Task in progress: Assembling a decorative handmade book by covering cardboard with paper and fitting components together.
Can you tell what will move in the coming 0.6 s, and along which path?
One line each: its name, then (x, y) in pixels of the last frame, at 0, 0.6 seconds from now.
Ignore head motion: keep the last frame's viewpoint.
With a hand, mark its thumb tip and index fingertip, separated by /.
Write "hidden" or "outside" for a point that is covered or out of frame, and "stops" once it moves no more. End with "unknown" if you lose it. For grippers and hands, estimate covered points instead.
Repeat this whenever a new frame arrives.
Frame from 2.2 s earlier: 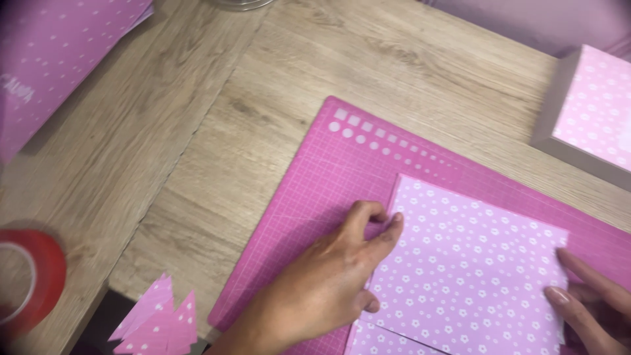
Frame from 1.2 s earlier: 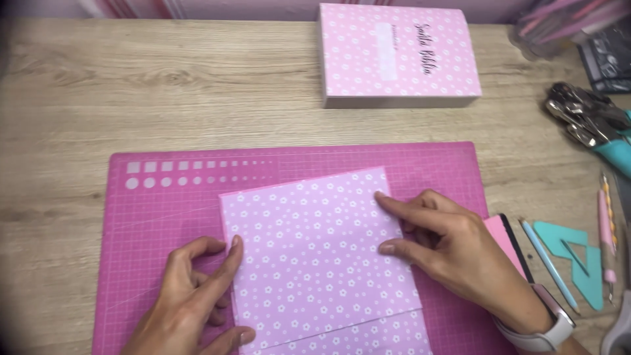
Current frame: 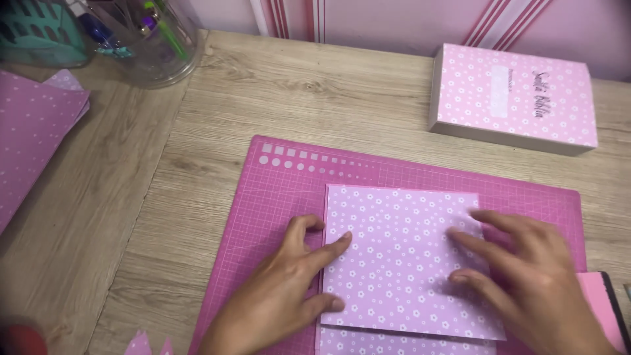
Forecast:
left hand: (343, 308)/(348, 239) (331, 256)/(340, 219)
right hand: (462, 281)/(453, 233) (447, 285)/(458, 209)

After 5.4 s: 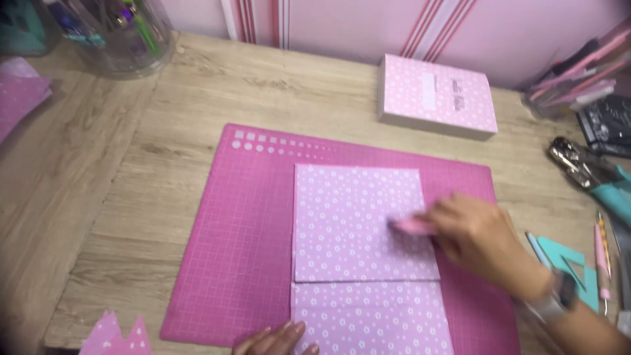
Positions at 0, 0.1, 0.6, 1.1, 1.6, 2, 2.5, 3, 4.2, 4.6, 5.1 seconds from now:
lilac floral paper sheet: (361, 223) (361, 223) (361, 223) (361, 223) (361, 223) (364, 224) (363, 217) (370, 210) (363, 193) (359, 213) (365, 210)
pink floral cardboard book cover: (366, 283) (366, 283) (366, 283) (366, 283) (366, 283) (367, 273) (368, 268) (373, 265) (372, 260) (375, 263) (375, 264)
pink squeegee with black felt edge: (419, 226) (415, 217) (379, 238) (324, 255) (433, 245) (411, 219) (428, 250) (363, 244) (314, 235) (335, 192) (415, 229)
right hand: (432, 226)/(415, 220) (429, 225)/(412, 214) (388, 248)/(378, 240) (331, 259)/(324, 254) (445, 253)/(442, 250) (426, 224)/(409, 215) (434, 260)/(430, 249) (381, 252)/(375, 248) (327, 232)/(326, 233) (350, 206)/(346, 201) (420, 247)/(413, 235)

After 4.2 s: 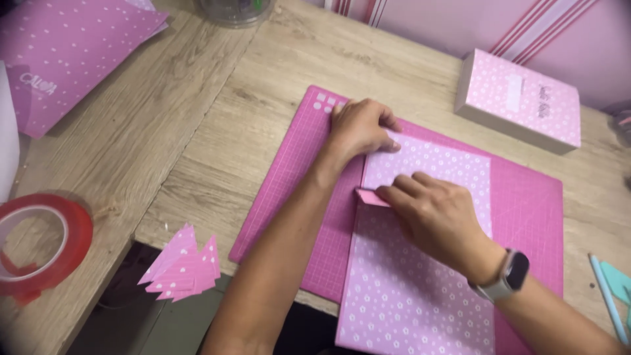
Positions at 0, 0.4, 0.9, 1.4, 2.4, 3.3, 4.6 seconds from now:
lilac floral paper sheet: (428, 175) (419, 193) (425, 192) (434, 176) (427, 189) stops
pink squeegee with black felt edge: (380, 199) (405, 165) (477, 217) (386, 206) (487, 230) (531, 299) (467, 264)
left hand: (396, 145)/(399, 129) (396, 139)/(399, 129) (397, 140)/(400, 130) (406, 136)/(405, 120) (372, 163)/(367, 151) (363, 213)/(368, 193) (368, 312)/(362, 275)
right hand: (392, 199)/(390, 201) (415, 183)/(413, 176) (479, 236)/(474, 223) (405, 211)/(405, 216) (489, 246)/(496, 232) (509, 252)/(491, 224) (471, 292)/(461, 260)

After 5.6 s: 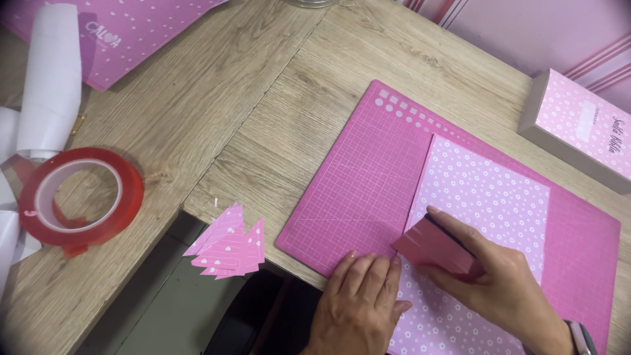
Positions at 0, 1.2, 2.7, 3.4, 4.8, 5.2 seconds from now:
pink squeegee with black felt edge: (439, 248) (444, 244) (482, 191) (488, 215) (580, 254) (561, 238)
left hand: (415, 299)/(398, 262) (415, 298)/(398, 261) (430, 253)/(414, 208) (408, 238)/(424, 196) (429, 211)/(433, 149) (448, 181)/(440, 150)
right hand: (429, 275)/(435, 212) (434, 269)/(433, 209) (467, 201)/(484, 148) (468, 238)/(474, 185) (560, 280)/(576, 226) (560, 253)/(564, 237)

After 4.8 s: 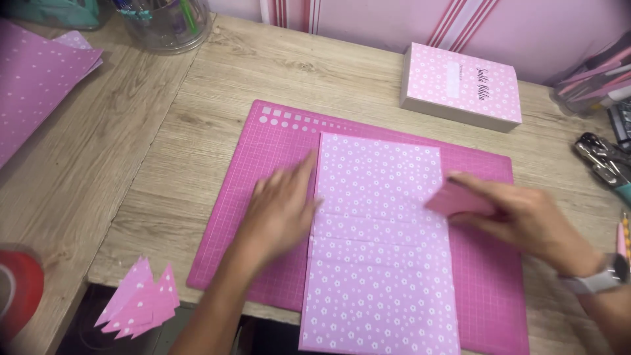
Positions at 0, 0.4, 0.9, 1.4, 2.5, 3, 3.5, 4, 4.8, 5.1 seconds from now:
lilac floral paper sheet: (381, 188) (383, 189) (391, 182) (399, 197) (403, 180) (386, 186) stops
pink squeegee with black felt edge: (461, 200) (442, 191) (440, 226) (417, 264) (330, 245) (433, 251) (468, 235) (443, 223) (358, 198) (342, 196)
left hand: (325, 204)/(313, 148) (340, 172)/(328, 145) (340, 167)/(344, 133) (341, 177)/(351, 161) (348, 187)/(351, 183) (333, 178)/(304, 115) (329, 259)/(321, 183) (331, 256)/(313, 170) (333, 257)/(292, 182) (333, 256)/(292, 183)
right hand: (459, 228)/(452, 176) (448, 204)/(449, 189) (449, 237)/(444, 225) (434, 271)/(424, 252) (345, 248)/(326, 238) (446, 257)/(430, 243) (477, 248)/(446, 234) (448, 246)/(423, 222) (360, 210)/(341, 199) (344, 208)/(328, 194)

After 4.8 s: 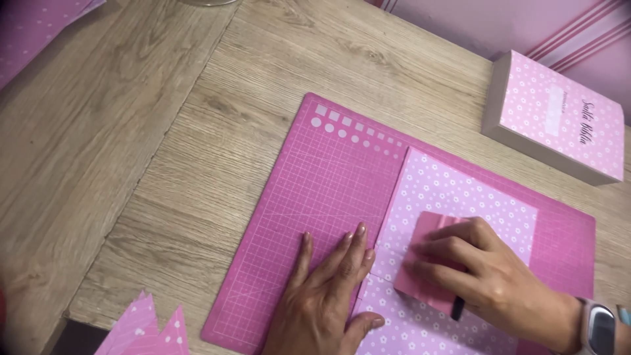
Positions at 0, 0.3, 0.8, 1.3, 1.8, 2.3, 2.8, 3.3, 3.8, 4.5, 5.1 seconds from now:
pink squeegee with black felt edge: (436, 262) (414, 255) (422, 259) (521, 301) (565, 330) (560, 335) (516, 354) (392, 296) (532, 345) (415, 270) (590, 334)
left hand: (389, 328)/(360, 233) (390, 327)/(360, 234) (387, 331)/(362, 236) (383, 321)/(389, 276) (395, 326)/(400, 280) (392, 324)/(398, 277) (387, 326)/(394, 268) (375, 322)/(376, 254) (384, 326)/(380, 257) (382, 330)/(374, 254) outside/(390, 279)
right hand: (437, 279)/(409, 256) (415, 271)/(394, 246) (416, 275)/(398, 247) (518, 319)/(489, 296) (553, 337)/(539, 315) (563, 350)/(540, 325) outside/(510, 331) (411, 290)/(394, 279) outside/(525, 333) (401, 289)/(425, 278) (566, 331)/(564, 283)

